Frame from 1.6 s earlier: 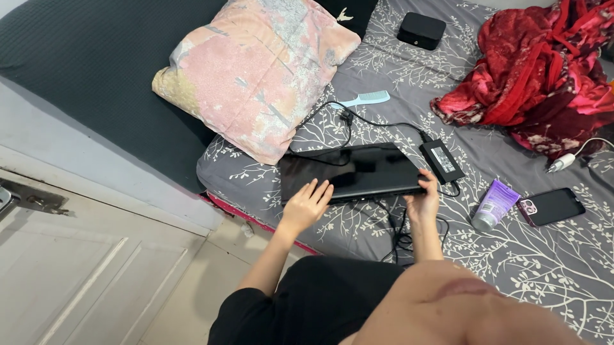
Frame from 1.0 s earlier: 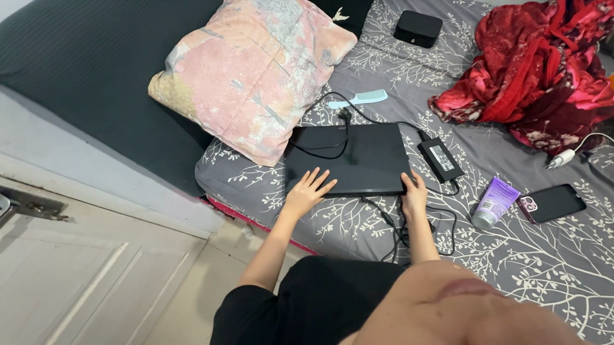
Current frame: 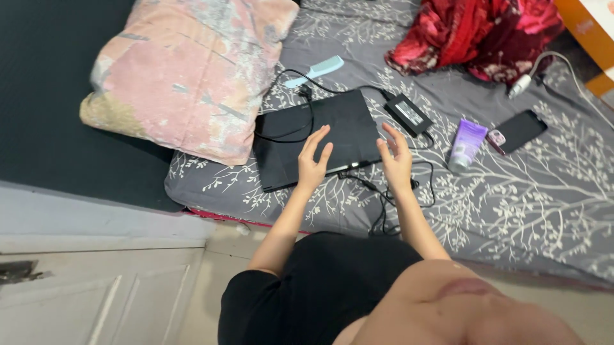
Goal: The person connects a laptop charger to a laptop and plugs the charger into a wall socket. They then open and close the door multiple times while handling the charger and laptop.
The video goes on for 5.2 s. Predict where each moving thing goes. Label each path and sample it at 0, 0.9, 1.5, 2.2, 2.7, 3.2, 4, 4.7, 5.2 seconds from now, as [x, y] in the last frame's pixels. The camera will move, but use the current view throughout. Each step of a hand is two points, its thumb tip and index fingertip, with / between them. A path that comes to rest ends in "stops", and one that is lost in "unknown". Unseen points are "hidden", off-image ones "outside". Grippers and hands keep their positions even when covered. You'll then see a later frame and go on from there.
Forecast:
black charger cord with plug: [305, 92] [305, 92] [305, 92] [305, 92] [303, 90] [306, 91] [270, 52] [146, 71] [8, 37]
left hand: [331, 145]/[328, 129] [325, 146]/[330, 133] [280, 135]/[280, 124] [283, 101]/[283, 93] [294, 87]/[291, 83] [295, 89]/[296, 89] [266, 74]/[264, 56] [160, 108]/[127, 84] [30, 78]/outside
right hand: [379, 141]/[384, 126] [406, 155]/[412, 138] [340, 134]/[345, 115] [299, 95]/[304, 85] [298, 88]/[304, 78] [301, 97]/[307, 88] [260, 55]/[264, 35] [156, 84]/[156, 73] [30, 49]/[27, 32]

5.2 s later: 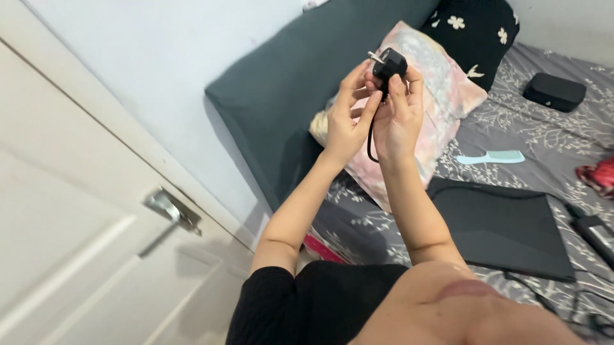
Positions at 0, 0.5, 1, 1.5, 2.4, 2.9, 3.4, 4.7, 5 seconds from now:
black charger cord with plug: [390, 65] outside outside outside outside outside stops
left hand: [379, 96]/[364, 62] outside outside outside outside stops
right hand: [399, 78]/[398, 65] outside outside outside outside outside outside outside outside

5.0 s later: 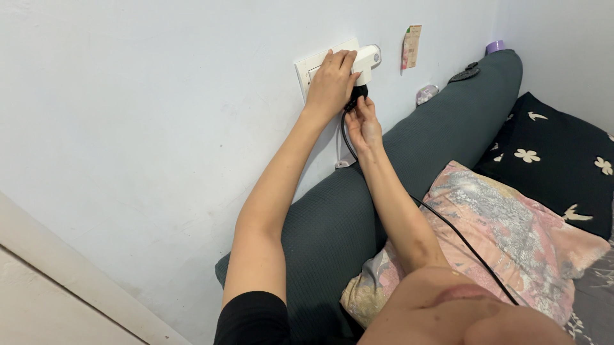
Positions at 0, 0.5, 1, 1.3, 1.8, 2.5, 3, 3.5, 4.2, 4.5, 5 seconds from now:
left hand: [357, 74]/[353, 53] [358, 73]/[353, 53] [356, 72]/[353, 52] [356, 73]/[352, 53] [358, 75]/[355, 54] [357, 76]/[355, 54] [360, 81]/[353, 54] [361, 109]/[351, 78] [318, 194]/[304, 157] [304, 238]/[290, 199] [319, 310]/[301, 263]
right hand: [363, 99]/[360, 94] [364, 97]/[362, 93] [364, 93]/[363, 95] [364, 92]/[365, 97] [365, 90]/[366, 90] [361, 95]/[361, 92] [371, 109]/[374, 98] [370, 135]/[371, 119] [350, 187]/[354, 162] [339, 226]/[345, 196] [352, 291]/[353, 252]

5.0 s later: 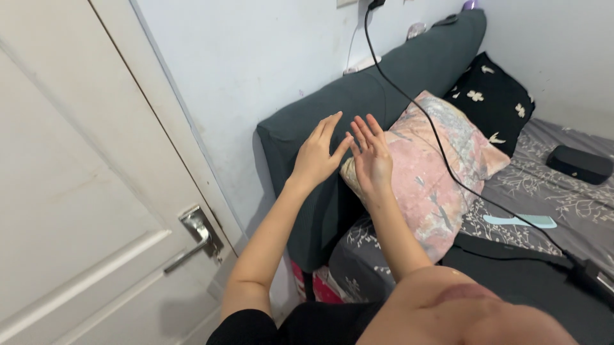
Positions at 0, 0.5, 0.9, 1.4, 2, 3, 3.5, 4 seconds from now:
white panelled door: [91, 177] [91, 177] [91, 177] [91, 177] [91, 177] [91, 177] [91, 177] [35, 304]
left hand: [350, 139]/[338, 112] [357, 179]/[344, 156] [347, 201]/[333, 179] [305, 225]/[289, 207] [238, 239]/[223, 227] [196, 246]/[183, 238] [188, 246]/[184, 242] [195, 248]/[195, 253]
right hand: [370, 133]/[368, 116] [383, 170]/[376, 151] [379, 188]/[370, 169] [339, 205]/[330, 185] [270, 221]/[261, 206] [216, 235]/[209, 219] [199, 246]/[188, 234] [198, 247]/[192, 244]

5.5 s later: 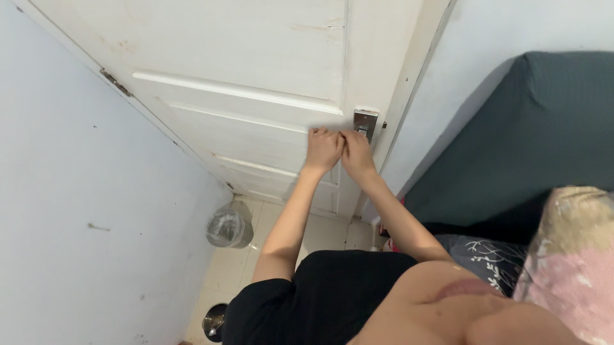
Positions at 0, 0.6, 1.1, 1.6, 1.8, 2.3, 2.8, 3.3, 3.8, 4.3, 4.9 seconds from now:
white panelled door: [254, 101] [255, 119] [252, 138] [242, 162] [241, 174] [250, 193] [251, 208] [245, 207] [210, 206] [175, 221] [170, 230]
left hand: [341, 136]/[338, 141] [361, 152]/[345, 154] [361, 179]/[347, 170] [346, 222]/[334, 210] [341, 233]/[332, 224] [346, 254]/[337, 237] [337, 261]/[320, 241] [320, 270]/[291, 252] [274, 245]/[245, 234] [241, 251]/[240, 254] [208, 270]/[226, 275]
right hand: [346, 142]/[341, 131] [369, 141]/[385, 123] [363, 161]/[374, 145] [347, 199]/[356, 183] [342, 214]/[349, 199] [336, 233]/[329, 229] [326, 229]/[311, 219] [297, 243]/[287, 233] [261, 243]/[242, 235] [253, 255]/[239, 257] [232, 265]/[218, 268]

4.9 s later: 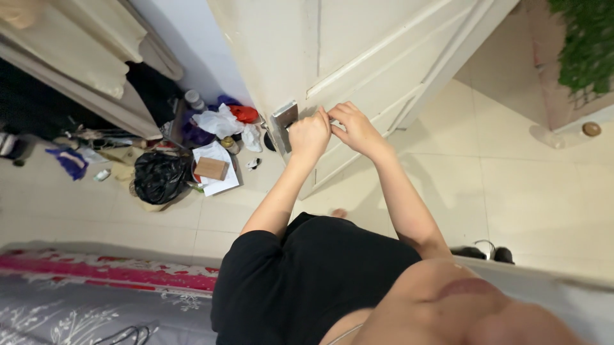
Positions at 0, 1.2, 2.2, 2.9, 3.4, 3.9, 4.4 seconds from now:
white panelled door: [350, 67] [372, 20] [385, 37] [415, 58] [447, 67] [467, 77] [488, 81]
left hand: [324, 109]/[321, 126] [299, 81]/[299, 96] [323, 115]/[321, 121] [366, 148]/[364, 155] [412, 174]/[404, 177] [453, 191]/[438, 194] [493, 204]/[477, 207]
right hand: [331, 129]/[327, 117] [313, 96]/[309, 94] [337, 125]/[328, 125] [376, 157]/[366, 157] [416, 180]/[408, 182] [454, 193]/[446, 196] [491, 204]/[485, 208]

